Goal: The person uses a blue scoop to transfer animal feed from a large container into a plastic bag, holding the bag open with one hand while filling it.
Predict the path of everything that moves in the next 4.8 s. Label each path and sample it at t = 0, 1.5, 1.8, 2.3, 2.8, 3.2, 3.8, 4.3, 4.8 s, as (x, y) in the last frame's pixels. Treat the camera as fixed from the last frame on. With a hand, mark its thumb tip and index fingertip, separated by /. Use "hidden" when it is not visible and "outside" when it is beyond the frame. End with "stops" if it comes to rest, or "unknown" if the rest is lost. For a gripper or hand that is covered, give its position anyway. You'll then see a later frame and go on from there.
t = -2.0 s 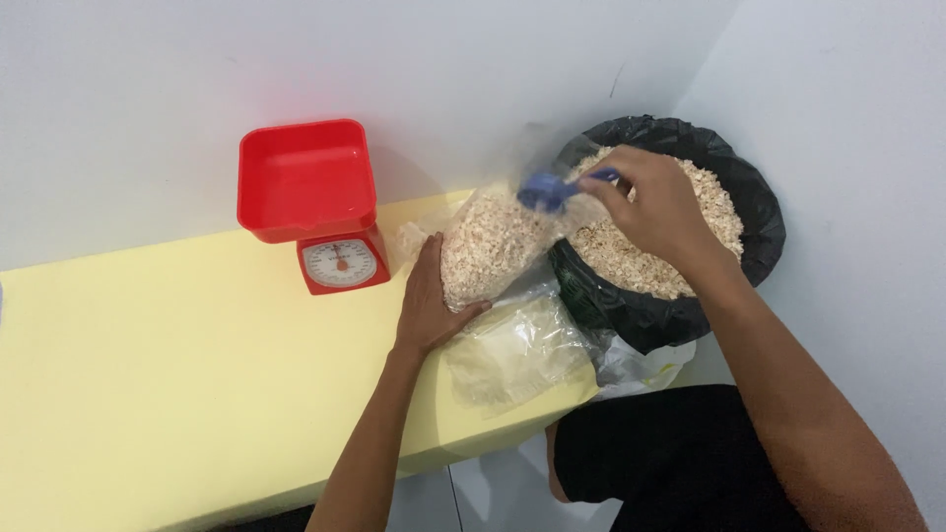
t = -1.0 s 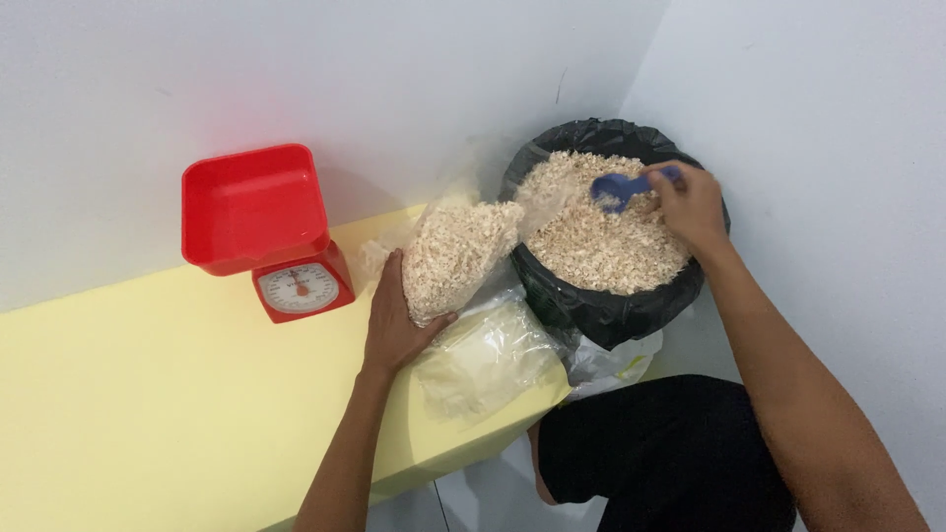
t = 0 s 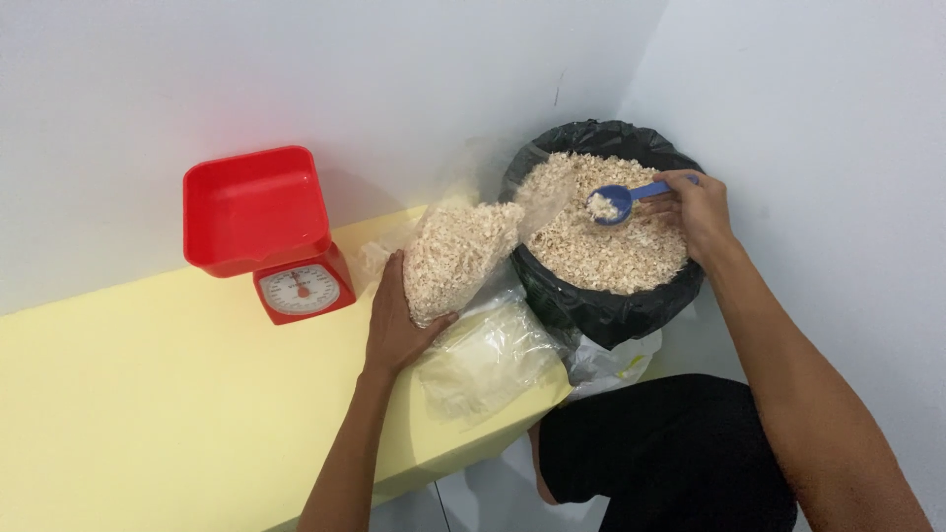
blue plastic scoop: (631, 197) (623, 192) (608, 204) (626, 184) (576, 142) (531, 162) (591, 210) (604, 208) (602, 202)
right hand: (674, 174)/(658, 175) (641, 177)/(638, 177) (626, 193)/(618, 195) (672, 172)/(658, 170) (622, 119)/(610, 117) (559, 147)/(552, 141) (619, 191)/(610, 194) (622, 192)/(614, 200) (642, 186)/(629, 190)

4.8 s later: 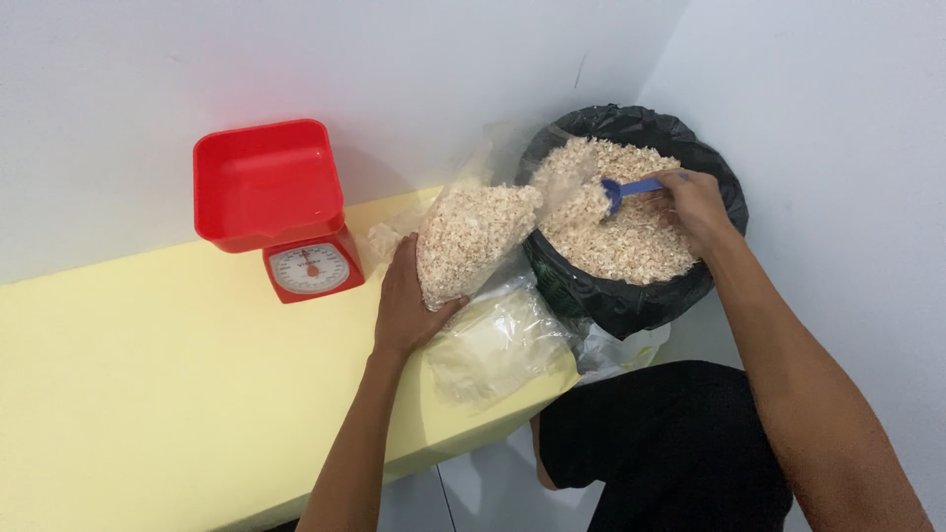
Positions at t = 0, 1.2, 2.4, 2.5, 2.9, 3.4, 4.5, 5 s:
blue plastic scoop: (621, 191) (534, 158) (624, 186) (635, 173) (665, 128) (556, 150) (444, 208) (384, 217)
clear plastic bag of feed: (473, 235) (471, 238) (476, 235) (478, 234) (478, 236) (475, 233) (453, 249) (387, 269)
left hand: (469, 298)/(414, 233) (472, 302)/(416, 235) (474, 298)/(419, 232) (473, 300)/(419, 232) (474, 297)/(419, 231) (473, 298)/(417, 232) (483, 299)/(388, 231) (427, 328)/(336, 304)
right hand: (664, 175)/(649, 179) (556, 127)/(549, 134) (662, 169)/(644, 176) (680, 159)/(662, 165) (723, 116)/(701, 117) (568, 122)/(560, 131) (451, 176)/(451, 197) (392, 203)/(409, 212)

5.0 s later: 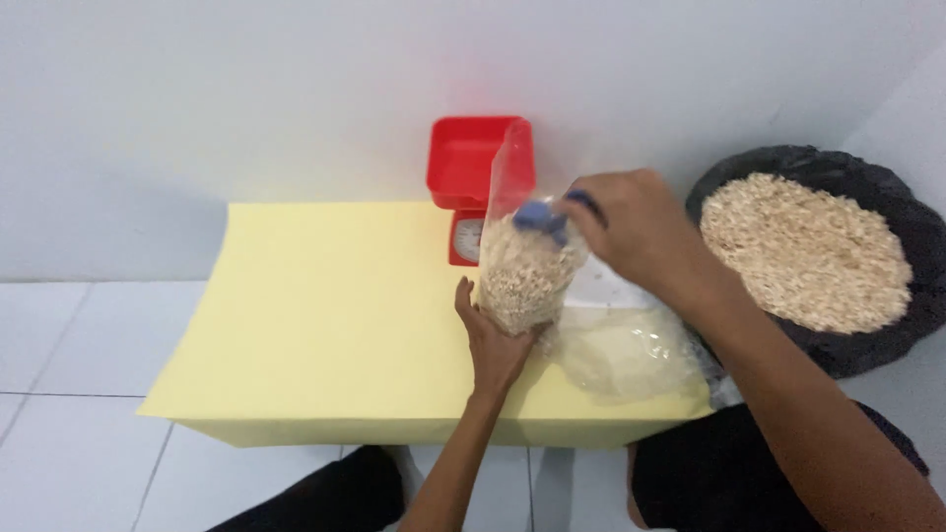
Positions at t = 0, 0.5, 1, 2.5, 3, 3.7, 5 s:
blue plastic scoop: (551, 214) (511, 227) (507, 280) (533, 234) (567, 248) (599, 208) (781, 231)
clear plastic bag of feed: (526, 263) (501, 266) (510, 291) (503, 278) (508, 277) (543, 278) (616, 264)
left hand: (547, 327)/(474, 281) (540, 319)/(459, 278) (510, 357)/(479, 275) (516, 329)/(456, 262) (543, 327)/(459, 291) (537, 325)/(487, 266) (590, 321)/(559, 254)
right hand: (564, 204)/(575, 215) (519, 231)/(524, 230) (516, 266)/(523, 271) (541, 214)/(556, 233) (579, 221)/(592, 253) (630, 177)/(627, 193) (819, 205)/(811, 216)

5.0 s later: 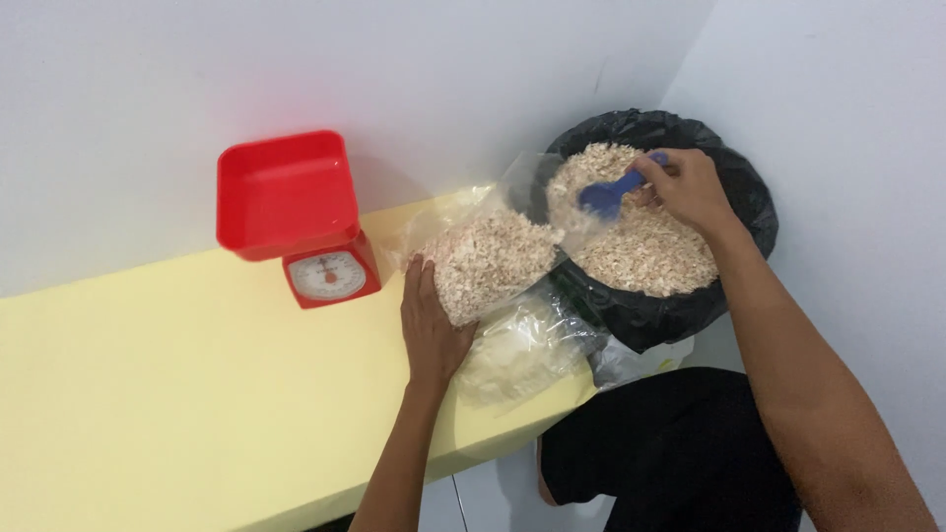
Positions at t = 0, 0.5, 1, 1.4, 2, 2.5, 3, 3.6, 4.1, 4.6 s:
blue plastic scoop: (618, 189) (630, 197) (673, 157) (589, 186) (653, 194) (645, 195) (661, 179) (589, 158) (622, 217) (634, 198)
right hand: (639, 160)/(637, 171) (644, 174)/(637, 192) (731, 137)/(708, 143) (609, 156)/(600, 161) (695, 149)/(679, 160) (659, 177)/(653, 189) (711, 156)/(691, 164) (622, 122)/(605, 134) (651, 176)/(644, 194) (653, 177)/(645, 192)

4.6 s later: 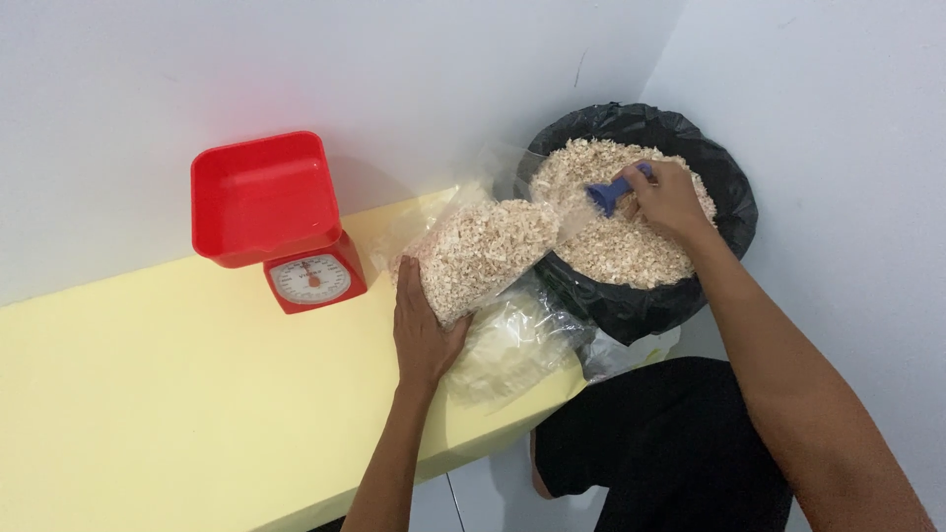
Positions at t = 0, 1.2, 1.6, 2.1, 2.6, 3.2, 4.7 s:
blue plastic scoop: (613, 191) (561, 190) (510, 194) (488, 203) (450, 206) (453, 215) (590, 207)
clear plastic bag of feed: (482, 251) (477, 250) (468, 254) (465, 253) (427, 247) (460, 267) (465, 249)
left hand: (477, 311)/(415, 259) (472, 307)/(412, 256) (478, 308)/(410, 258) (488, 309)/(406, 255) (471, 292)/(382, 249) (506, 317)/(389, 253) (465, 302)/(409, 257)
right hand: (632, 169)/(624, 184) (577, 165)/(571, 173) (511, 164)/(508, 188) (484, 181)/(480, 192) (449, 195)/(453, 198) (444, 205)/(454, 212) (607, 173)/(609, 191)

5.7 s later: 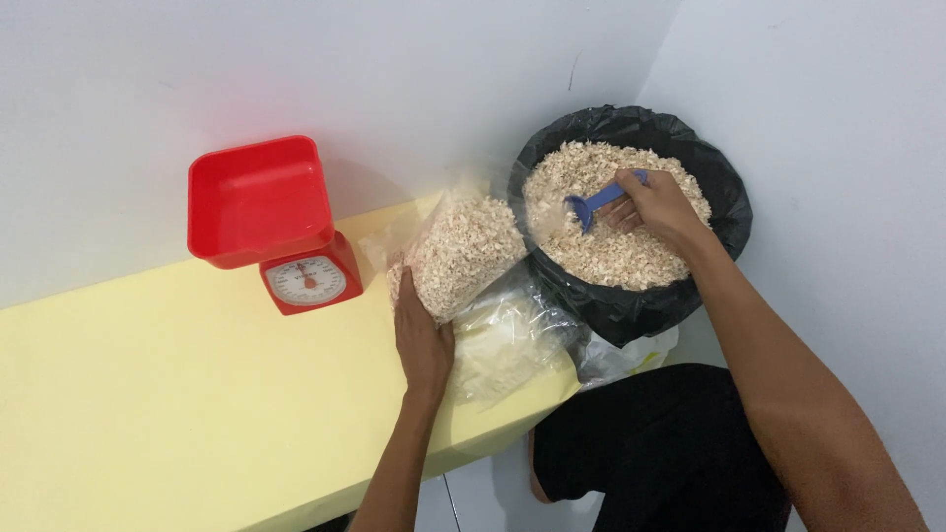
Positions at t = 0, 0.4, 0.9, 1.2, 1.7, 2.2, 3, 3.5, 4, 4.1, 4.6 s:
blue plastic scoop: (596, 202) (610, 188) (560, 184) (564, 171) (605, 216) (620, 202) (614, 163) (577, 168) (642, 193) (662, 182) (615, 206)
left hand: (449, 316)/(409, 272) (460, 322)/(408, 273) (460, 322)/(407, 273) (462, 325)/(407, 276) (472, 315)/(408, 275) (470, 316)/(409, 273) (474, 315)/(412, 272) (475, 315)/(414, 273) (480, 314)/(401, 272) (489, 319)/(407, 268) (511, 297)/(447, 208)
right hand: (622, 172)/(608, 190) (653, 162)/(633, 178) (590, 144)/(574, 162) (595, 132)/(577, 150) (624, 185)/(617, 202) (634, 180)/(623, 193) (667, 138)/(639, 144) (606, 133)/(591, 149) (660, 171)/(657, 186) (673, 162)/(669, 174) (626, 184)/(615, 200)

